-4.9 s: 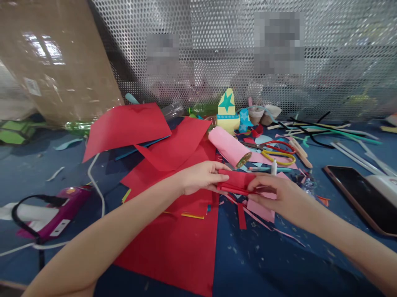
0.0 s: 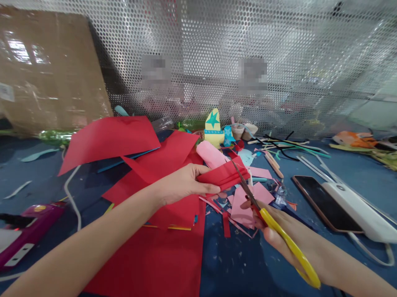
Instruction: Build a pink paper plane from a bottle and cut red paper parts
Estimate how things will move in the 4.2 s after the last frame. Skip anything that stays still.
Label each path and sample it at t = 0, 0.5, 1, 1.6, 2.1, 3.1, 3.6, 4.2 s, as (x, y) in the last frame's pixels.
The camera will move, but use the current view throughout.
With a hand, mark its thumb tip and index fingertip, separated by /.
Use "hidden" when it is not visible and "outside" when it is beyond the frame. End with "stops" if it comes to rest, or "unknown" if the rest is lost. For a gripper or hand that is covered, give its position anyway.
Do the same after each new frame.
small folded red paper strip: (223, 177) (224, 177) (224, 177) (225, 178) (224, 178) (219, 184) (213, 184) (216, 187)
yellow-handled scissors: hidden hidden hidden (266, 222) (265, 223) (263, 210) (253, 168) (248, 163)
left hand: (224, 191)/(225, 189) (224, 192)/(226, 189) (225, 192)/(226, 188) (225, 193)/(227, 189) (227, 195)/(227, 191) (225, 199)/(226, 194) (216, 200)/(217, 180) (216, 187)/(218, 189)

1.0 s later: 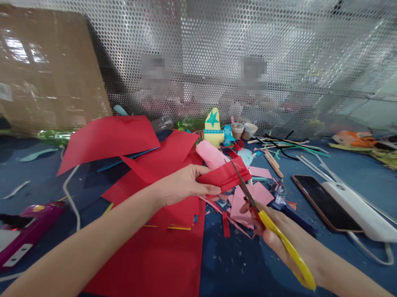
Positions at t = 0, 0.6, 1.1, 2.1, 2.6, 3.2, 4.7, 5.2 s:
small folded red paper strip: (224, 177) (224, 177) (224, 177) (219, 184) (212, 184) (216, 186) (238, 204) (238, 206)
yellow-handled scissors: hidden (266, 222) (265, 223) (263, 209) (253, 168) (248, 162) stops
left hand: (224, 192)/(226, 187) (225, 193)/(227, 189) (227, 194)/(227, 191) (225, 198)/(226, 194) (215, 200)/(216, 180) (216, 186)/(217, 188) (234, 206)/(233, 203) (235, 211)/(235, 204)

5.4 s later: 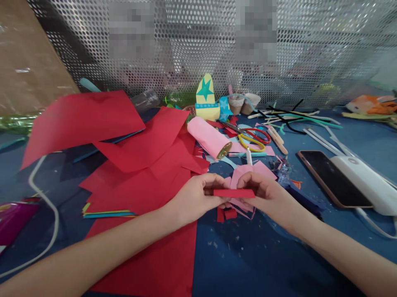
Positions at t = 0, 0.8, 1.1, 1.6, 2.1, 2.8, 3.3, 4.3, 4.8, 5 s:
small folded red paper strip: (234, 193) (229, 183) (233, 187) (234, 190) (233, 188) (233, 187) (233, 189) (232, 186) (232, 183) (232, 183)
left hand: (231, 199)/(231, 191) (231, 189)/(224, 183) (234, 194)/(233, 189) (235, 197)/(238, 198) (235, 194)/(239, 192) (237, 193)/(230, 187) (233, 195)/(227, 190) (235, 193)/(237, 187) (232, 190)/(237, 191) (232, 190)/(236, 192)
right hand: (237, 198)/(240, 193) (241, 194)/(234, 194) (243, 191)/(235, 188) (242, 197)/(237, 202) (240, 193)/(236, 196) (241, 193)/(237, 193) (240, 193)/(238, 196) (242, 191)/(238, 192) (243, 189)/(241, 190) (243, 189)/(242, 190)

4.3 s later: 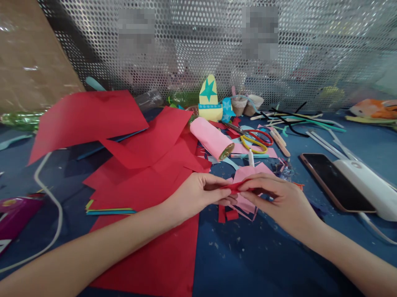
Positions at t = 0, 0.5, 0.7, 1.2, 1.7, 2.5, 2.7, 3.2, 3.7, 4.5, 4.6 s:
right hand: (244, 192)/(240, 193) (245, 190)/(243, 191) (245, 190)/(244, 191) (243, 193)/(242, 194) (244, 193)/(241, 195) (245, 191)/(242, 193) (244, 192)/(240, 189) (245, 192)/(242, 192) (246, 191)/(243, 177) (247, 192)/(242, 190) (248, 191)/(243, 190)

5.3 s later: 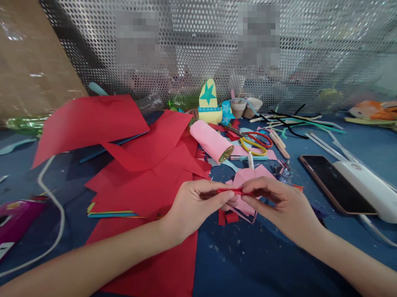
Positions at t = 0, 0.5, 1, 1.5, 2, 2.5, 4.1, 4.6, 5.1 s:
small folded red paper strip: (234, 191) (236, 185) (236, 187) (239, 190) (233, 188) (225, 187) (233, 207) stops
blue hot glue gun: (316, 212) (316, 212) (316, 212) (316, 212) (316, 212) (316, 212) hidden (300, 239) (300, 242)
left hand: (234, 194)/(237, 192) (230, 181)/(240, 191) (235, 187)/(239, 187) (232, 193)/(236, 188) (236, 194)/(238, 194) (231, 184)/(228, 193) (236, 206)/(240, 205) (238, 208)/(238, 193) (238, 208)/(238, 192)
right hand: (244, 195)/(243, 194) (245, 191)/(247, 191) (246, 190)/(245, 191) (246, 193)/(245, 188) (241, 198)/(241, 199) (281, 180)/(278, 180) unknown

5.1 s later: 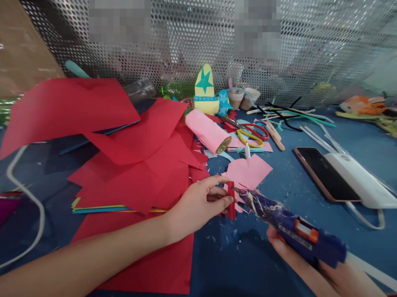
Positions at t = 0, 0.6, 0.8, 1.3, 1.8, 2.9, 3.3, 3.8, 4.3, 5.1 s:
blue hot glue gun: (296, 230) (292, 229) (291, 226) (291, 225) (292, 232) (292, 241) (294, 244) (296, 254) (292, 243) hidden
left hand: (235, 200)/(234, 184) (235, 199)/(233, 184) (234, 199)/(233, 185) (233, 198)/(232, 185) (234, 198)/(232, 183) (232, 196)/(231, 182) (232, 195)/(232, 181) (231, 194)/(231, 179) (231, 195)/(230, 179) (231, 190)/(229, 178)
right hand: (276, 243)/(263, 215) (286, 254)/(262, 240) (292, 255)/(260, 243) (307, 252)/(266, 241) (299, 253)/(262, 245) (292, 261)/(266, 252) (288, 262)/(266, 251) (285, 267)/(265, 244) (297, 273)/(267, 257) unknown

